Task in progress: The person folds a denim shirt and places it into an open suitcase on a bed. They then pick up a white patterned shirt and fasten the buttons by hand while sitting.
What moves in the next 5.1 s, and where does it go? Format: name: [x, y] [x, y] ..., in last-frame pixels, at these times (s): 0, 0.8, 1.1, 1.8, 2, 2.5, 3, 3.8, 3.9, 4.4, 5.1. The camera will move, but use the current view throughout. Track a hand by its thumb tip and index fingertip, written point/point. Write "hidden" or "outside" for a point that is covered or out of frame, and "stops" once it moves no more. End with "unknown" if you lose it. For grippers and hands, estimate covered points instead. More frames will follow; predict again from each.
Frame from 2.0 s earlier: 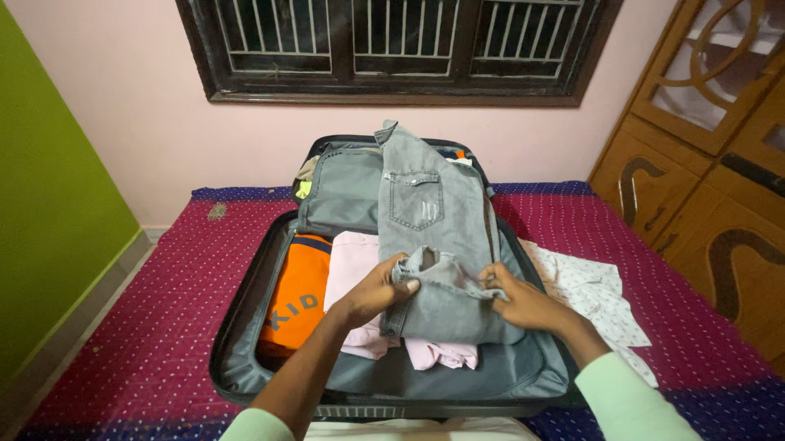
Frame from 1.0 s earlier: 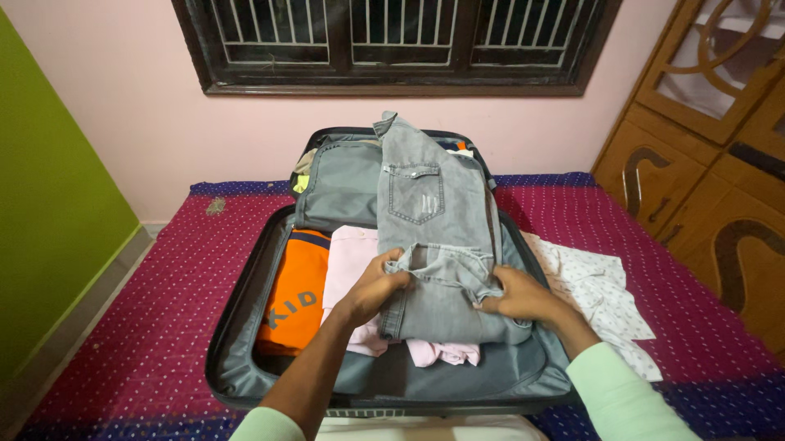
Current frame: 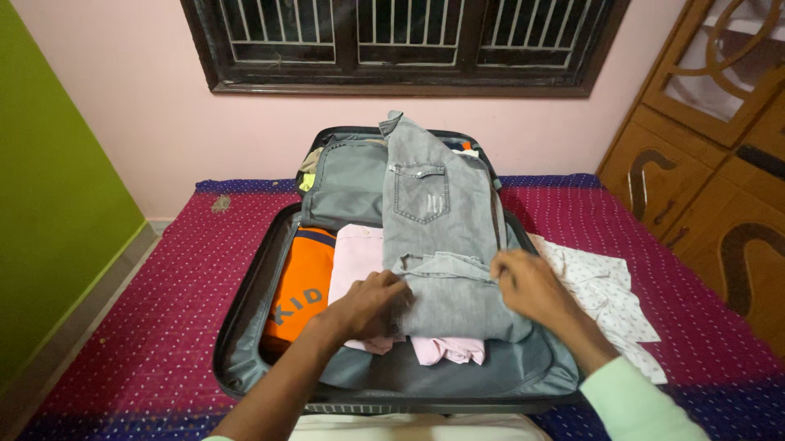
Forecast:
left hand: [383, 335]/[406, 296] [393, 326]/[409, 300] [390, 308]/[407, 293] [381, 315]/[406, 285] [384, 340]/[408, 302] [389, 331]/[402, 312] [394, 275]/[403, 272] [394, 242]/[386, 253] [394, 243]/[387, 254] [397, 248]/[391, 238] [399, 256]/[386, 240]
right hand: [504, 274]/[497, 273] [484, 349]/[471, 297] [493, 324]/[476, 300] [500, 320]/[481, 300] [505, 332]/[484, 314] [500, 333]/[487, 309] [529, 296]/[516, 267] [496, 252]/[514, 218] [495, 253]/[511, 216] [444, 296]/[445, 243] [450, 307]/[446, 250]

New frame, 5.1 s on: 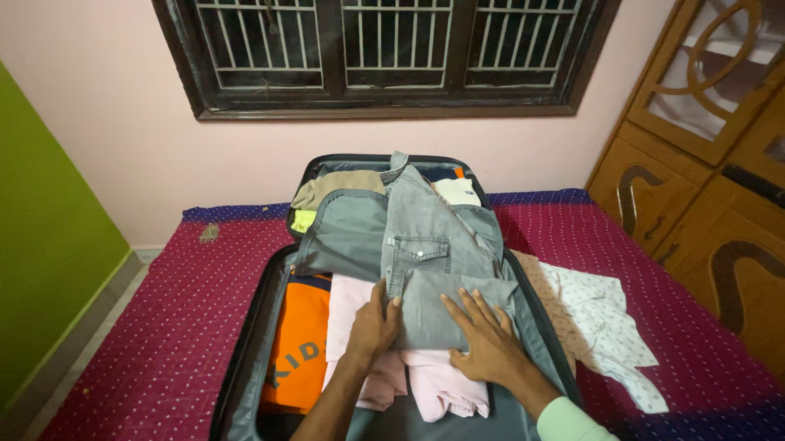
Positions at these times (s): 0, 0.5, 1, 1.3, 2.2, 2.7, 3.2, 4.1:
grey denim shirt: [442, 276] [440, 275] [434, 297] [434, 326] [427, 313] [437, 300] [437, 299] [444, 305]
left hand: [395, 301]/[381, 281] [395, 295]/[375, 276] [393, 293]/[377, 288] [394, 302]/[388, 296] [374, 289]/[375, 289] [391, 302]/[385, 296] [390, 293]/[383, 297] [393, 291]/[402, 290]
right hand: [452, 357]/[445, 294] [452, 349]/[436, 290] [446, 371]/[421, 325] [446, 419]/[416, 364] [441, 352]/[422, 321] [434, 286]/[440, 258] [465, 293]/[472, 262] [425, 354]/[408, 297]

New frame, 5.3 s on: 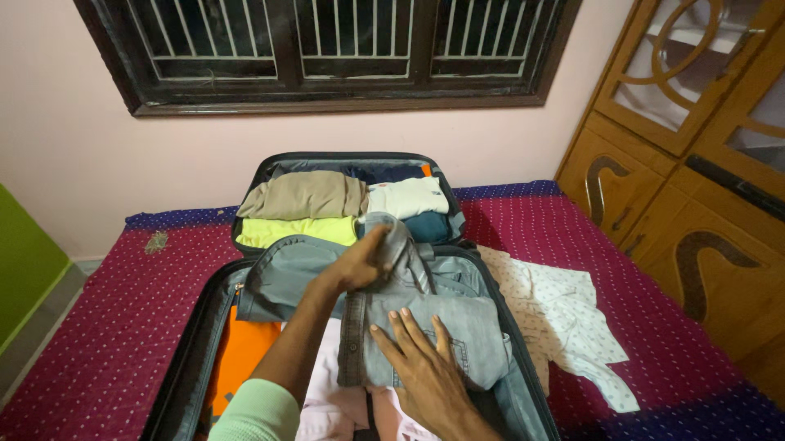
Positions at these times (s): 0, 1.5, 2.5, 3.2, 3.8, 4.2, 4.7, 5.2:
grey denim shirt: [420, 325] [408, 301] [416, 301] [397, 345] [357, 393] [372, 404] [377, 396] [377, 396]
grey suitcase divider flap: [300, 272] [300, 272] [300, 272] [300, 272] [300, 272] [348, 308] [369, 283] [362, 228]
left hand: [387, 262]/[387, 226] [358, 280]/[350, 277] [381, 248]/[387, 224] [417, 290]/[424, 239] [324, 398]/[337, 352] [330, 380]/[340, 338] [275, 264]/[278, 251] [262, 189]/[261, 185]
right hand: [404, 380]/[379, 327] [387, 263]/[387, 247] [426, 286]/[423, 220] [428, 323]/[423, 306] [414, 390]/[420, 377] [455, 370]/[457, 343] [455, 261]/[459, 249] [437, 183]/[441, 175]

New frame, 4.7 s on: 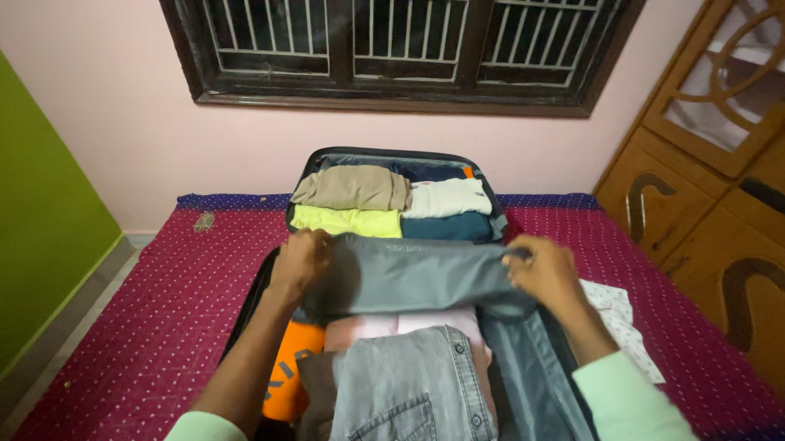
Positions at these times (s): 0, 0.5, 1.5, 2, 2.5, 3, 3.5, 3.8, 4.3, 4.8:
grey denim shirt: [405, 390] [405, 390] [405, 390] [401, 407] [401, 419] [402, 426] [436, 388] [494, 356] [500, 336] [492, 340]
grey suitcase divider flap: [417, 274] [410, 217] [408, 235] stops
left hand: [323, 248]/[327, 235] [319, 174]/[317, 170] [371, 331]/[370, 303] [365, 429]/[366, 379] [373, 424]/[375, 396] [378, 433]/[380, 407] [425, 349]/[409, 330] [499, 296]/[497, 272] [463, 314]/[440, 317] [473, 329]/[449, 329]
right hand: [504, 261]/[508, 249] [488, 182]/[493, 174] [458, 314]/[458, 281] [452, 412]/[435, 361] [458, 429]/[447, 362] outside/[452, 387] [496, 414]/[491, 375] [529, 379]/[533, 358] [529, 372]/[548, 354] [504, 355]/[528, 312]

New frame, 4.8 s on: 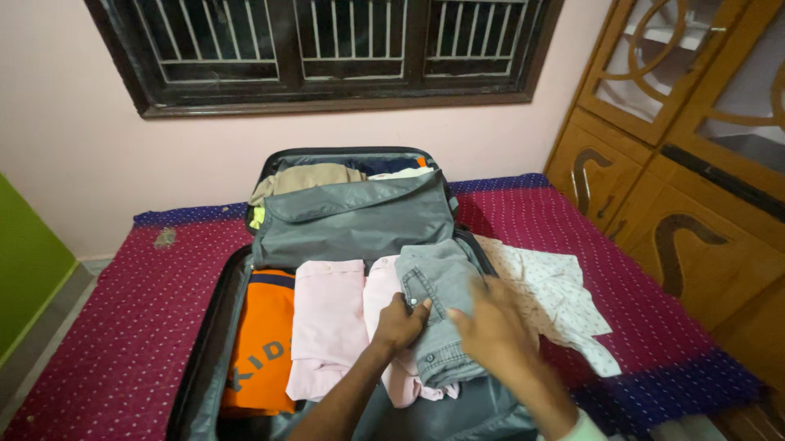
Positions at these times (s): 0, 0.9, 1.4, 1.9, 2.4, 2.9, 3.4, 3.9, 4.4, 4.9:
left hand: [429, 302]/[409, 306] [399, 311]/[388, 285] [396, 259]/[385, 238] [379, 209]/[375, 206] [386, 234]/[382, 218] [368, 318]/[352, 282] [365, 321]/[353, 284] [392, 336]/[370, 296] [382, 337]/[367, 301] [402, 374]/[370, 308]
right hand: [451, 317]/[471, 278] [412, 328]/[428, 284] [408, 312]/[412, 270] [399, 310]/[410, 264] [402, 311]/[411, 265] [397, 311]/[407, 267] [400, 303]/[418, 257] [401, 330]/[417, 282] stops

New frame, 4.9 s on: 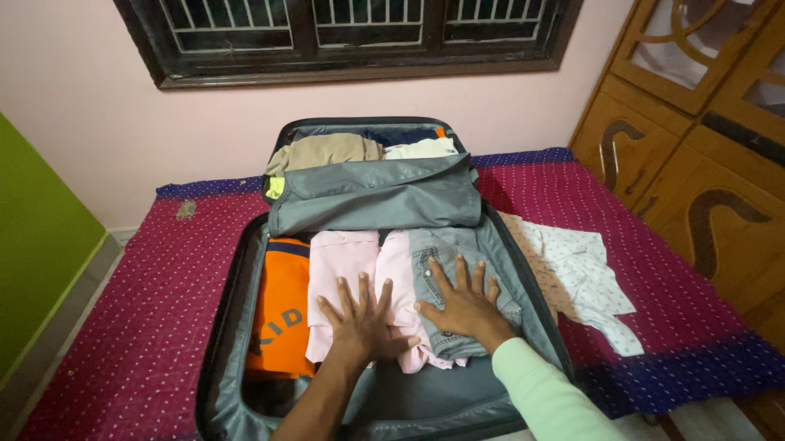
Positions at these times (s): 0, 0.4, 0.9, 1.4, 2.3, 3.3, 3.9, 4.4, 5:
white patterned shirt: [567, 274] [567, 274] [567, 274] [567, 274] [546, 274] [548, 267] [636, 226] [661, 212] [592, 103]
left hand: [416, 346]/[385, 281] [409, 357]/[387, 282] [495, 347]/[481, 348] [536, 282]/[539, 277] [568, 326]/[563, 321] [574, 337]/[557, 291] [585, 290]/[540, 238] [573, 228]/[570, 218] outside
right hand: [417, 308]/[433, 260] [417, 309]/[433, 261] [435, 276]/[438, 258] [539, 246]/[537, 239] [563, 329]/[563, 328] [590, 270]/[581, 262] outside/[763, 117] outside outside

